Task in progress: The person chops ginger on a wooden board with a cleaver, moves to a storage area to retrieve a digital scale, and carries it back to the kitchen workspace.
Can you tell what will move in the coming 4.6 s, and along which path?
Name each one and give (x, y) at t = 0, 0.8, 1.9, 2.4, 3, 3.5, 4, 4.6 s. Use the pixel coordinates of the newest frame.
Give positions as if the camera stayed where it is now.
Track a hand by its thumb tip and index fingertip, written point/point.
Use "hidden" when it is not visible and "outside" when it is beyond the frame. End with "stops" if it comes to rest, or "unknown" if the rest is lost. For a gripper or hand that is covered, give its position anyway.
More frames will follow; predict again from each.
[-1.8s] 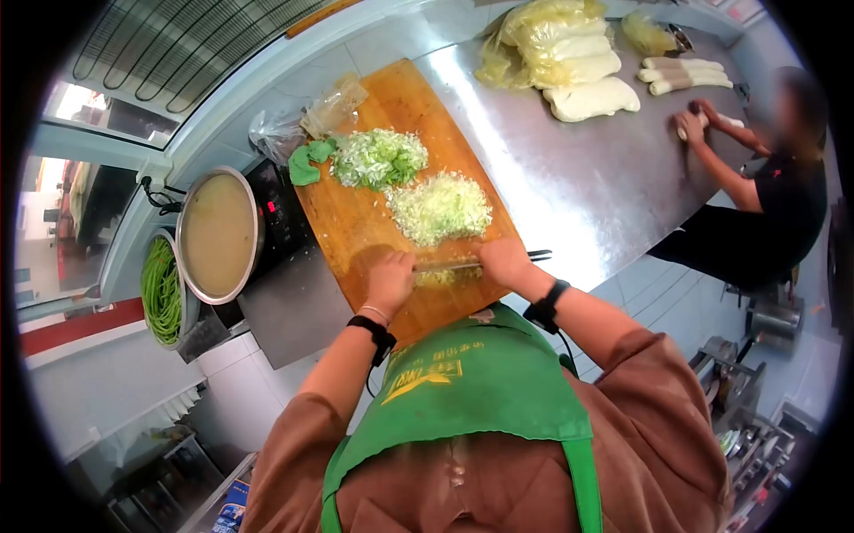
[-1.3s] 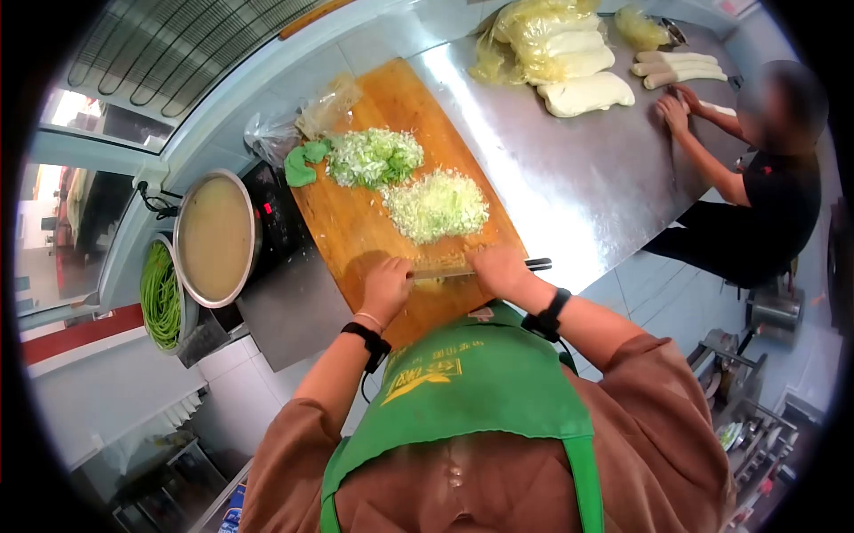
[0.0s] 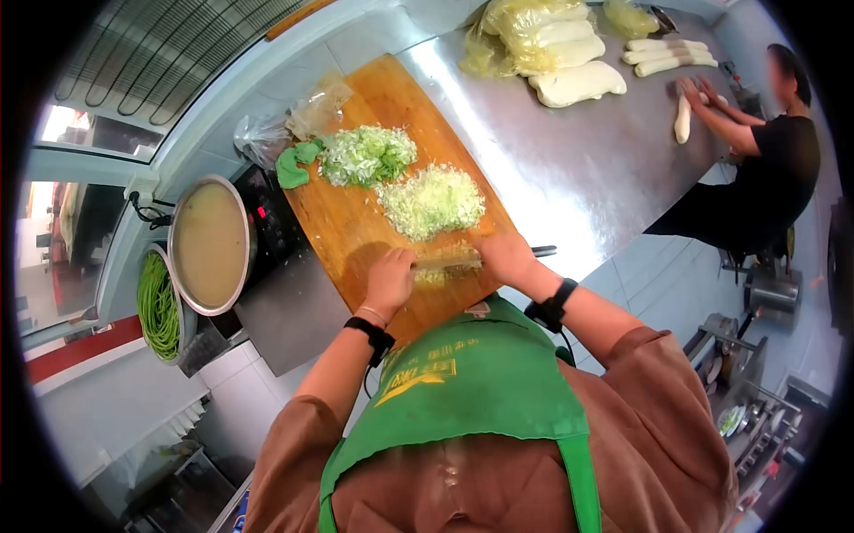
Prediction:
steel cleaver with black handle: (460, 260) (461, 254) (461, 258) (447, 246) (457, 263) (458, 271) stops
right hand: (485, 264)/(484, 254) (489, 248)/(481, 241) (483, 251)/(481, 241) (472, 243)/(467, 234) (481, 257)/(481, 246) (485, 266)/(482, 259) (484, 262)/(479, 256) (482, 273)/(482, 263)

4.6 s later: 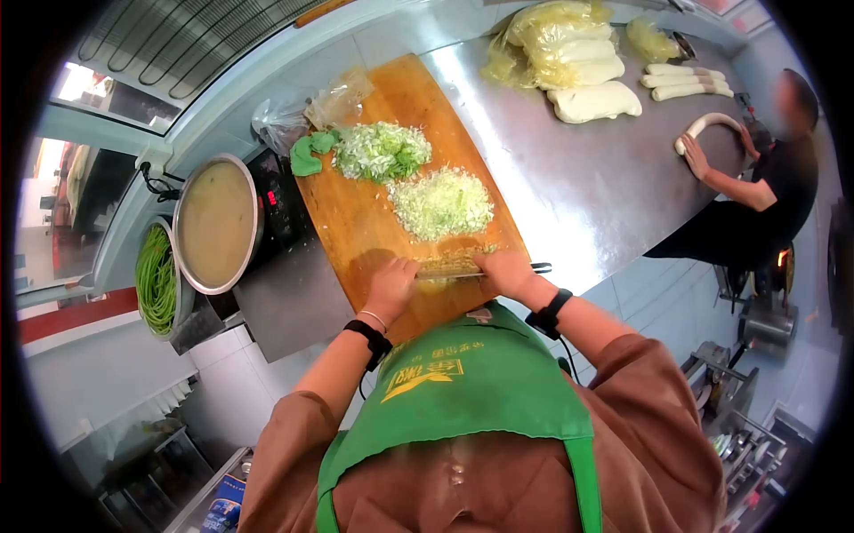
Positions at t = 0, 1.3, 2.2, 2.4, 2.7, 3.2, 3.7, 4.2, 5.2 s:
steel cleaver with black handle: (460, 274) (459, 253) (466, 253) (470, 258) (469, 263) (468, 275) (469, 258) (468, 243) (476, 263)
left hand: (412, 276)/(412, 274) (413, 257)/(416, 252) (417, 258)/(418, 255) (422, 256)/(423, 253) (419, 264)/(423, 260) (420, 274)/(422, 272) (422, 257)/(423, 255) (420, 250)/(422, 246) (431, 263)/(430, 258)
right hand: (485, 278)/(486, 268) (487, 246)/(484, 241) (495, 252)/(478, 239) (498, 249)/(489, 241) (496, 260)/(492, 254) (494, 276)/(495, 271) (495, 250)/(492, 247) (492, 238)/(491, 235) (501, 256)/(500, 252)

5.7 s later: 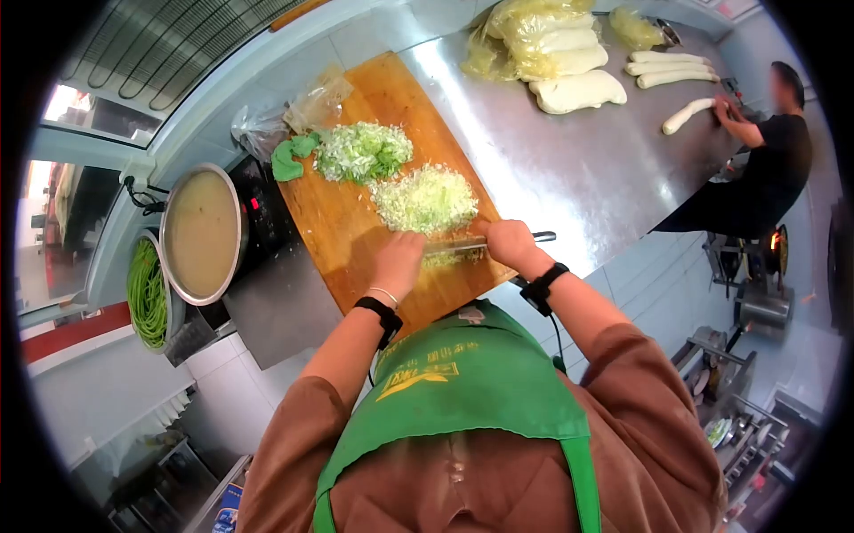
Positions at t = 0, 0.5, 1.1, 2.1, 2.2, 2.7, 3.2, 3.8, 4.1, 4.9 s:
steel cleaver with black handle: (463, 245) (459, 259) (448, 252) (450, 236) (448, 235) (454, 250) (456, 265) (458, 273) (462, 257) (457, 236)
left hand: (418, 251)/(420, 245) (411, 264)/(414, 257) (364, 263)/(370, 243) (397, 246)/(399, 245) (400, 245)/(402, 244) (407, 258)/(411, 257) (409, 269)/(411, 268) (410, 270)/(411, 273) (412, 254)/(415, 255) (406, 236)/(407, 237)
right hand: (492, 242)/(486, 233) (485, 257)/(484, 254) (485, 280)/(479, 269) (485, 230)/(478, 229) (485, 231)/(478, 228) (490, 239)/(484, 238) (486, 253)/(483, 253) (488, 273)/(483, 264) (494, 247)/(493, 244) (489, 228)/(484, 224)

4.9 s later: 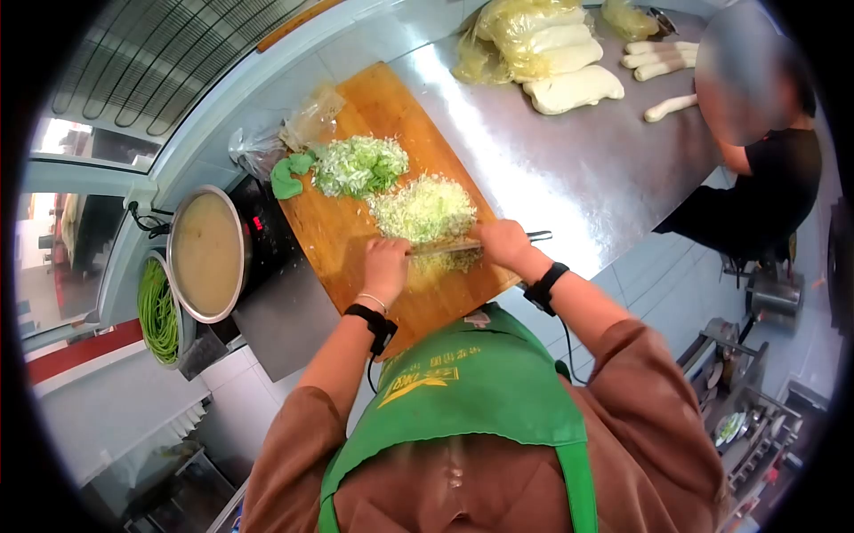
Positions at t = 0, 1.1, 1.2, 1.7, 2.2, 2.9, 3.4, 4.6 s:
steel cleaver with black handle: (455, 247) (452, 272) (454, 271) (440, 288) (472, 294) (474, 318) (458, 305) (429, 304)
left hand: (404, 249)/(406, 250) (405, 273)/(407, 272) (407, 274)/(409, 272) (472, 294)/(467, 263) (424, 271)/(421, 245) (424, 283)/(450, 256) (392, 285)/(391, 282) (373, 287)/(372, 281)
right hand: (487, 237)/(482, 233) (482, 262)/(480, 257) (484, 262)/(484, 253) (494, 293)/(493, 283) (528, 301)/(529, 293) (505, 351)/(519, 352) (480, 346)/(483, 321) (463, 344)/(463, 324)

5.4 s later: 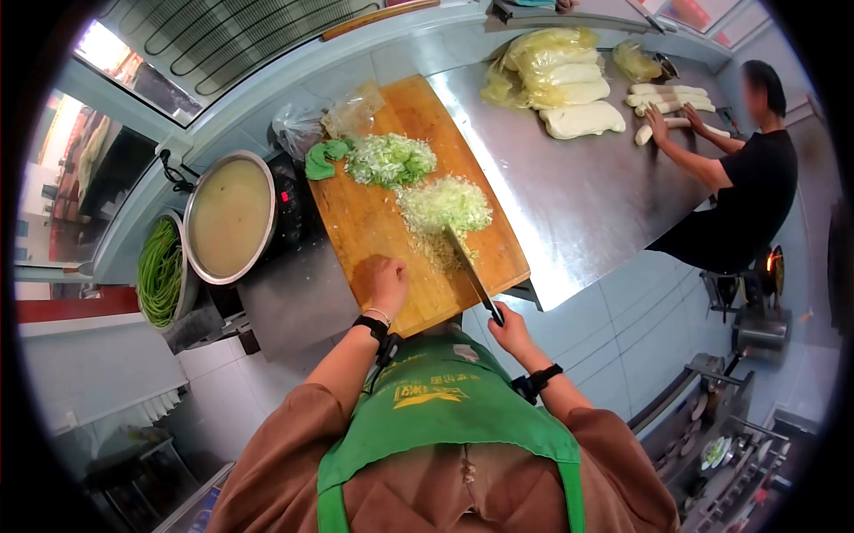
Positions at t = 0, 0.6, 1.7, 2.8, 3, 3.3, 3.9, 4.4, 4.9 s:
steel cleaver with black handle: (470, 269) (465, 272) (388, 266) stops
left hand: (403, 268)/(402, 265) (381, 262)/(380, 260) (285, 409)/(293, 406) (182, 491)/(169, 478) (164, 492)/(161, 479) (156, 493)/(154, 487) (152, 496)/(151, 495) (152, 506)/(153, 505) (158, 513)/(157, 513)
right hand: (489, 316)/(491, 299) (491, 321)/(490, 303) (330, 344)/(325, 340) (171, 490)/(169, 491) (166, 474)/(165, 475) (174, 424)/(176, 415) (152, 449)/(153, 449) (147, 481)/(150, 480) (144, 500)/(143, 499)

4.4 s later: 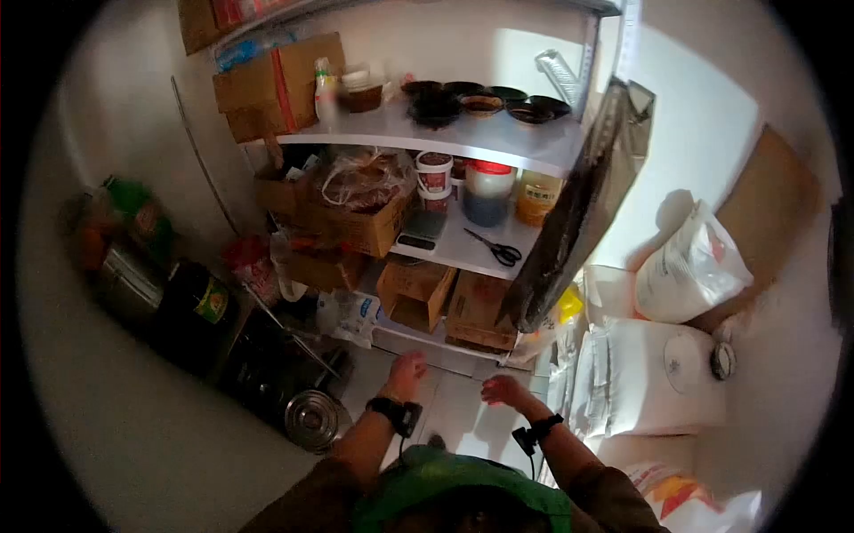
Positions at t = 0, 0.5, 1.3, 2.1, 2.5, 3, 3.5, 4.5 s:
digital scale with teal top: (422, 229) (422, 229) (420, 224) (431, 240) (398, 240) (383, 406) outside hidden
left hand: (421, 348)/(422, 355) (406, 249)/(408, 244) (419, 234)/(420, 230) (418, 253)/(419, 252) (373, 243)/(378, 245) (371, 425)/(366, 428) outside unknown
right hand: (486, 384)/(481, 385) (454, 252)/(457, 252) (467, 234)/(470, 232) (462, 231)/(462, 228) (444, 217)/(443, 216) (370, 335)/(375, 336) (420, 510)/(418, 508) outside

